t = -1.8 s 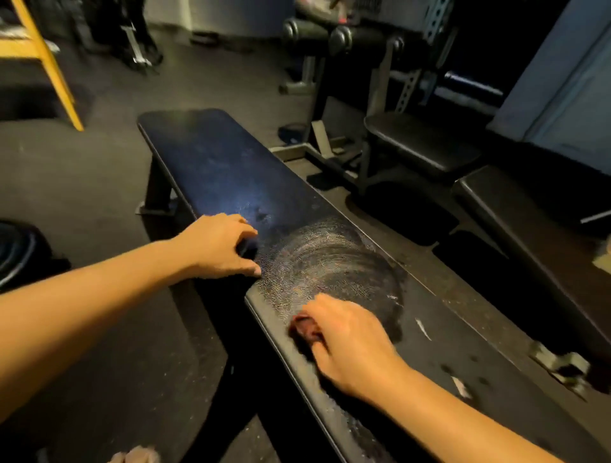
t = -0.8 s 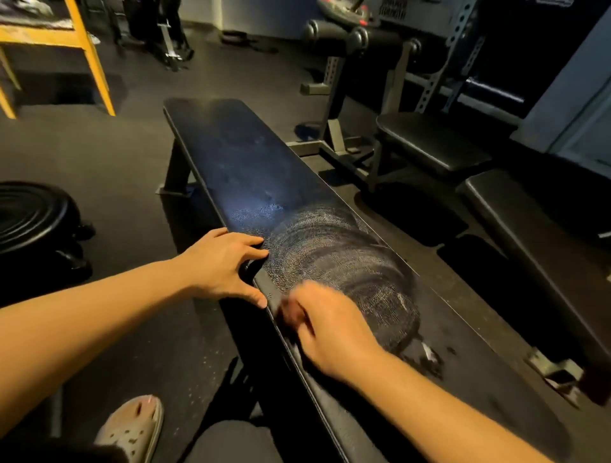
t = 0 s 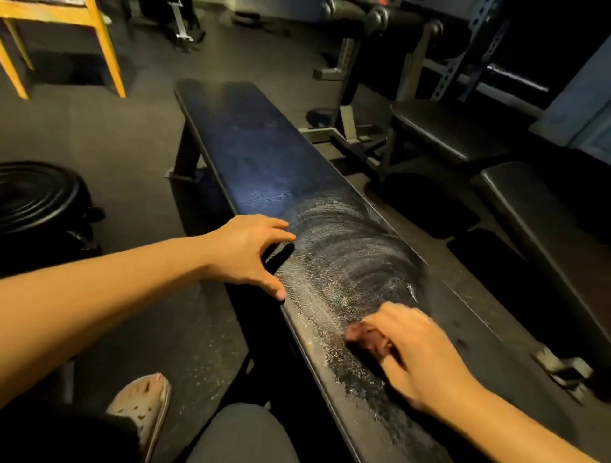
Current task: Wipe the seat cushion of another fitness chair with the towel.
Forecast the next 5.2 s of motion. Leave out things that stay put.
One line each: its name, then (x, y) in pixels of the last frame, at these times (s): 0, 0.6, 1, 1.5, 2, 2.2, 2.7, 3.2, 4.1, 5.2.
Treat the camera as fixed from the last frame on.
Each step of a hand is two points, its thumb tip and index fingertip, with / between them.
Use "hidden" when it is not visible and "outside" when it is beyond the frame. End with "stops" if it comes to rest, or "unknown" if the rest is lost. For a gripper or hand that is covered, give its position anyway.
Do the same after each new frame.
reddish-brown towel: (368, 339) (437, 290) (401, 311) (436, 302) (400, 251) (366, 199) (401, 230) (416, 291) (423, 448) (536, 399)
left hand: (289, 295)/(294, 237) (304, 308)/(305, 246) (300, 320)/(304, 248) (302, 319)/(304, 248) (300, 320)/(306, 248) (299, 318)/(308, 246) (302, 318)/(301, 251) (304, 321)/(296, 254) (313, 330)/(294, 256) (350, 409)/(339, 288)
right hand: (390, 356)/(362, 336) (448, 305)/(440, 299) (419, 325)/(406, 311) (451, 318)/(437, 307) (415, 260)/(410, 257) (370, 213)/(372, 209) (407, 243)/(407, 240) (425, 301)/(428, 297) outside/(423, 447) (542, 413)/(548, 406)

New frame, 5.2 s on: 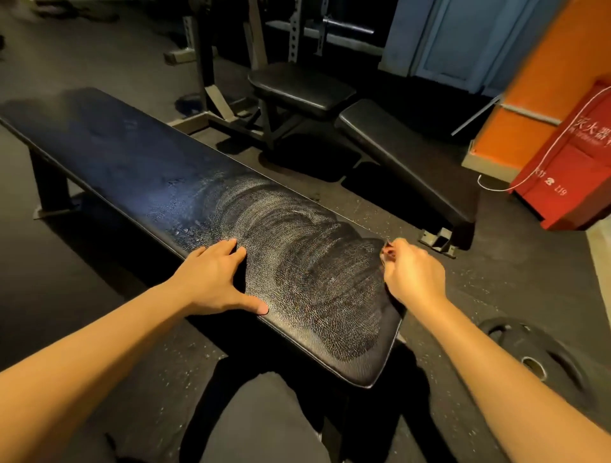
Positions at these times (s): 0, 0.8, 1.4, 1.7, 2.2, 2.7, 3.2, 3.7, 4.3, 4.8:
reddish-brown towel: (388, 253) (383, 245) (371, 233) (363, 247) (369, 269) (383, 310) (303, 285) (303, 250) (317, 208) (291, 225)
left hand: (269, 308)/(245, 242) (270, 309)/(245, 241) (273, 307)/(247, 240) (272, 307)/(247, 240) (271, 306)/(247, 240) (271, 306)/(246, 242) (269, 307)/(245, 240) (237, 290)/(215, 229) stops
right hand: (392, 259)/(395, 254) (379, 244)/(384, 244) (366, 231)/(373, 231) (356, 242)/(361, 242) (362, 268)/(363, 269) (373, 308)/(374, 307) (320, 292)/(296, 286) (318, 257)/(300, 250) (323, 214)/(316, 208) (301, 231)/(290, 227)

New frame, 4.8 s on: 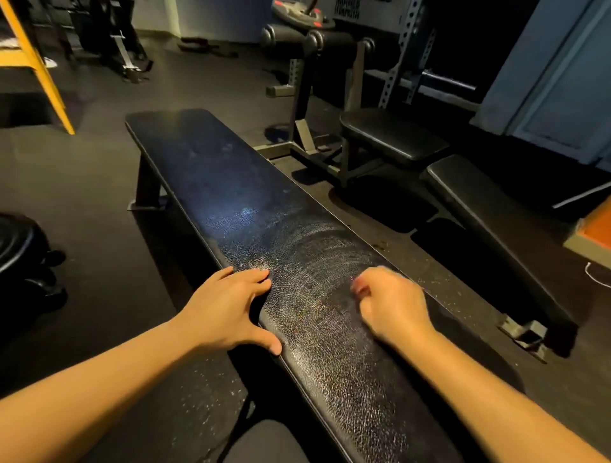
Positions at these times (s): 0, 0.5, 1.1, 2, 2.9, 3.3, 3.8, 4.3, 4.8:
reddish-brown towel: (360, 286) (324, 327) (335, 318) (337, 334) (264, 231) (334, 291) (367, 289) (358, 248) (296, 190)
left hand: (286, 349)/(275, 270) (284, 349)/(272, 271) (322, 318)/(306, 261) (342, 365)/(343, 354) (269, 239)/(281, 243) (337, 311)/(336, 309) (362, 293)/(377, 298) (360, 259)/(367, 259) (300, 193)/(302, 192)
right hand: (371, 297)/(358, 287) (323, 330)/(315, 322) (337, 293)/(338, 280) (383, 363)/(388, 347) (379, 337)/(392, 322) (380, 336)/(392, 321) stops

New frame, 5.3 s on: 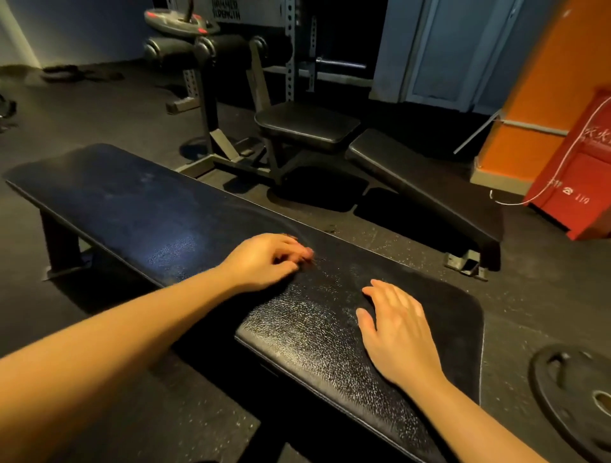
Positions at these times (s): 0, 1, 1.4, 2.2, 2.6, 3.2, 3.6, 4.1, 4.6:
reddish-brown towel: (299, 255) (325, 309) (336, 326) (340, 331) (314, 323) (357, 288) (442, 303) (466, 348) (455, 311)
left hand: (295, 261)/(313, 253) (335, 328)/(311, 307) (354, 298)/(333, 280) (324, 288)/(319, 292) (317, 323)/(302, 292) (360, 288)/(357, 276) (440, 306)/(422, 276) (468, 350)/(457, 305) (460, 318)/(437, 276)
right hand: (361, 307)/(365, 288) (370, 323)/(347, 291) (353, 322)/(350, 298) (352, 310)/(360, 303) (397, 329)/(399, 309) (428, 327)/(450, 312) (456, 321)/(471, 307) (523, 326)/(492, 318) (529, 332)/(496, 323)

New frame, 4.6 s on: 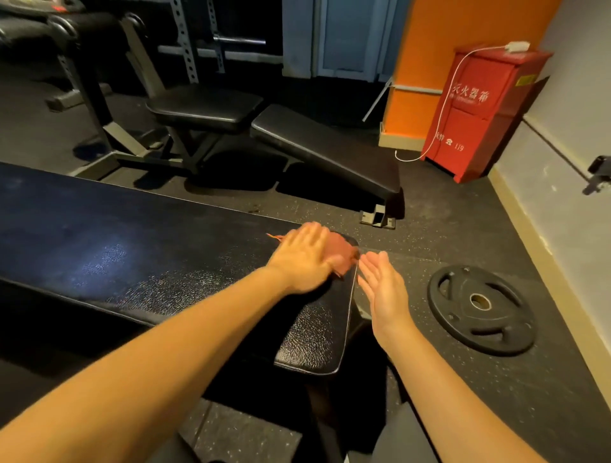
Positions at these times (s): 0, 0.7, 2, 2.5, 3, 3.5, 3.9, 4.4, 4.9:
reddish-brown towel: (336, 252) (358, 241) (284, 331) (285, 355) (223, 394) (230, 403) (241, 426) (252, 421) (289, 394)
left hand: (338, 255)/(321, 227) (366, 241)/(343, 228) (292, 326)/(297, 341) (267, 296)/(286, 317) (213, 368)/(233, 360) (230, 426)/(224, 396) (235, 448)/(220, 416) (227, 426)/(231, 408) (268, 382)/(268, 379)
right hand: (379, 252)/(364, 253) (388, 265)/(367, 262) (340, 313)/(331, 305) (306, 343)/(304, 345) (232, 396)/(237, 378) (229, 381)/(241, 354) (232, 413)/(237, 398) (271, 318)/(269, 322) (281, 325)/(273, 321)

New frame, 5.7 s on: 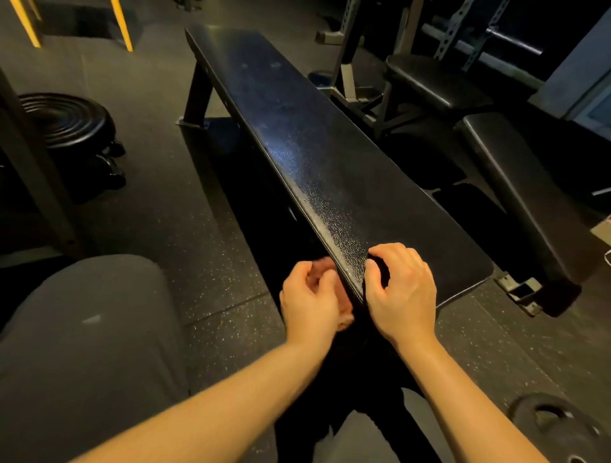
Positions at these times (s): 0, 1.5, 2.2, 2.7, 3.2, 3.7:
reddish-brown towel: (331, 289) (278, 213) (278, 206) (293, 229) (287, 212) (252, 184)
left hand: (326, 269)/(331, 265) (275, 206)/(280, 199) (273, 199)/(278, 193) (289, 221)/(294, 217) (289, 218)/(294, 210) (249, 183)/(249, 177)
right hand: (373, 260)/(369, 255) (352, 234)/(351, 228) stops

